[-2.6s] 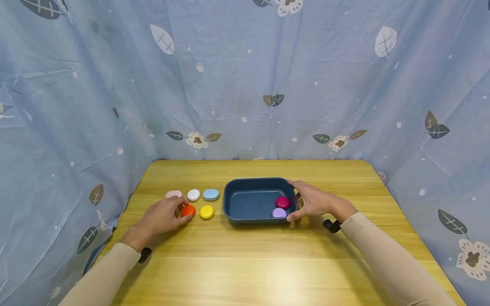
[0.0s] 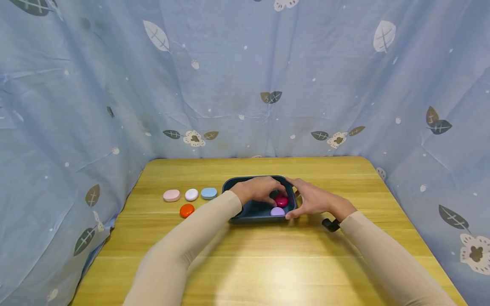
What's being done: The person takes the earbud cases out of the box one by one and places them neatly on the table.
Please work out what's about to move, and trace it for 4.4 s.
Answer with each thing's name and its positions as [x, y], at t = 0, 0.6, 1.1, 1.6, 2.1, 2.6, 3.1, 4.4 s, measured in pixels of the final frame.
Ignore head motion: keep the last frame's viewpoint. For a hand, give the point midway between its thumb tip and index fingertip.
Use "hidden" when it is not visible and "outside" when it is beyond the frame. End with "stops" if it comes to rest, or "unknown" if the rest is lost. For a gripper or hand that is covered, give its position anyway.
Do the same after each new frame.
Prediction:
magenta round earbud case: [282, 201] [275, 199] [261, 195] [236, 193] [203, 197] [175, 203] [166, 210] hidden
left hand: [280, 202] [276, 201] [260, 198] [235, 196] [202, 200] [175, 205] [166, 212] [208, 190]

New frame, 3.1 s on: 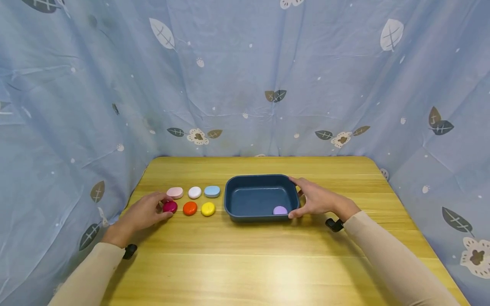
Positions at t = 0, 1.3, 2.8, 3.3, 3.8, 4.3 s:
lavender round earbud case: [280, 211] [280, 211] [281, 210] [281, 210] [275, 200] [260, 196]
left hand: [170, 210] [212, 188] [280, 212] [280, 213] [275, 202] [259, 199]

